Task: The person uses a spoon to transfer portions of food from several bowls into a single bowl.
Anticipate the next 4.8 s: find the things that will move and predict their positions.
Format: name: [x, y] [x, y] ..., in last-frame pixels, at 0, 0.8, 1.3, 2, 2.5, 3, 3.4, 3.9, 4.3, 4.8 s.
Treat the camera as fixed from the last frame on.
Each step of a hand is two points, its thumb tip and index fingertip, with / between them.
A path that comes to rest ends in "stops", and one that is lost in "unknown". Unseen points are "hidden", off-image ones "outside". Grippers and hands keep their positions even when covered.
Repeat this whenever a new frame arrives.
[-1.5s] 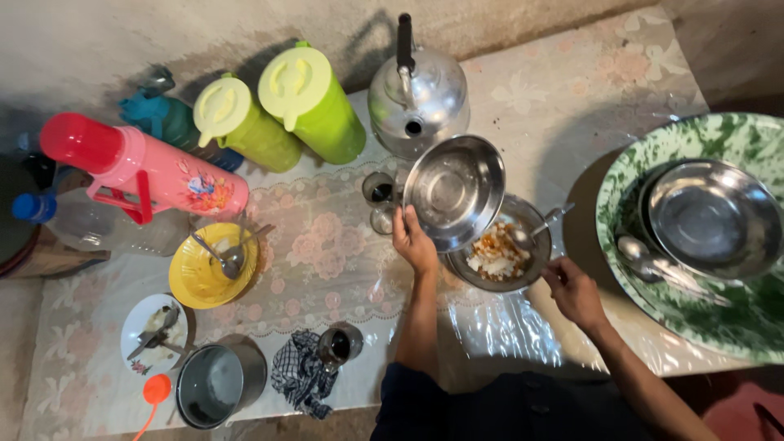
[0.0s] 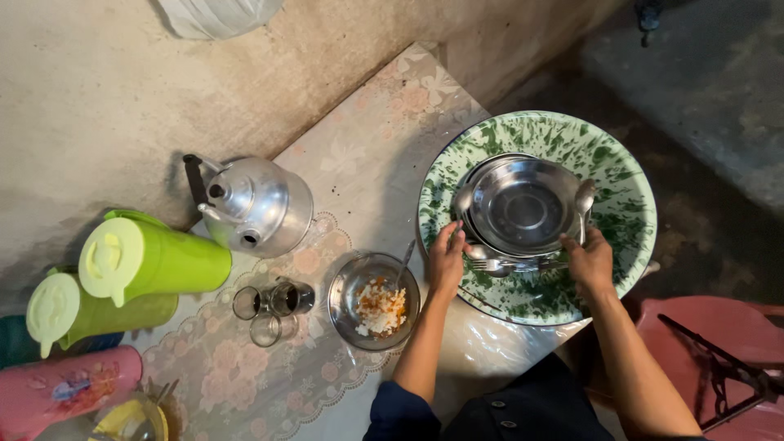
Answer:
metal spoon: [583, 207] [400, 288] [391, 310] [387, 309] [390, 295] [375, 315] [371, 314] [383, 306] [477, 248] [499, 256]
metal spoon: [462, 206] [396, 276] [357, 317] [359, 311] [355, 313] [355, 327] [354, 317] [347, 316] [460, 246] [470, 252]
left hand: [463, 232]/[461, 222] [389, 322]/[386, 314] [354, 344]/[349, 334] [357, 334]/[353, 321] [349, 335]/[346, 326] [352, 345]/[350, 335] [353, 342]/[348, 331] [343, 338]/[338, 331] [459, 284]/[464, 269] [490, 274]/[481, 256]
right hand: [562, 234]/[571, 223] [424, 303]/[421, 298] [411, 325]/[410, 329] [404, 323]/[407, 336] [410, 312]/[412, 324] [400, 326]/[390, 310] [401, 325]/[389, 311] [411, 323]/[404, 307] [468, 288]/[466, 285] [531, 271]/[520, 257]

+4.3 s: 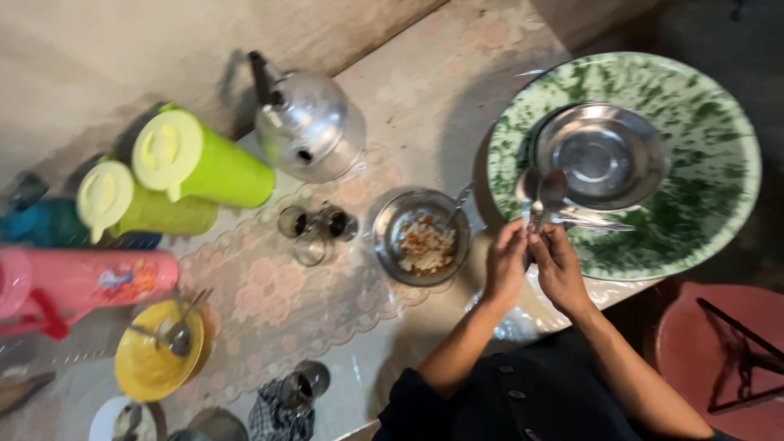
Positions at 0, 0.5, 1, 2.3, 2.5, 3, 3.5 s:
metal spoon: [550, 198] [555, 218] hidden hidden hidden hidden hidden
clear glass plate: [159, 347] [159, 347] [159, 347] [186, 340] [227, 322] [367, 277] [416, 252]
metal spoon: [163, 339] [163, 339] [163, 339] [197, 333] [228, 320] [367, 272] [430, 263]
left hand: [521, 234]/[527, 221] [554, 229]/[542, 213] [437, 242]/[435, 228] [163, 410]/[157, 407] [183, 382]/[194, 354] [306, 307]/[325, 281] [359, 265]/[375, 246]
right hand: [533, 238]/[531, 235] [589, 237]/[577, 222] [508, 235]/[504, 222] [232, 321]/[229, 313] [271, 318]/[269, 307] [386, 287]/[365, 270] [443, 254]/[434, 246]

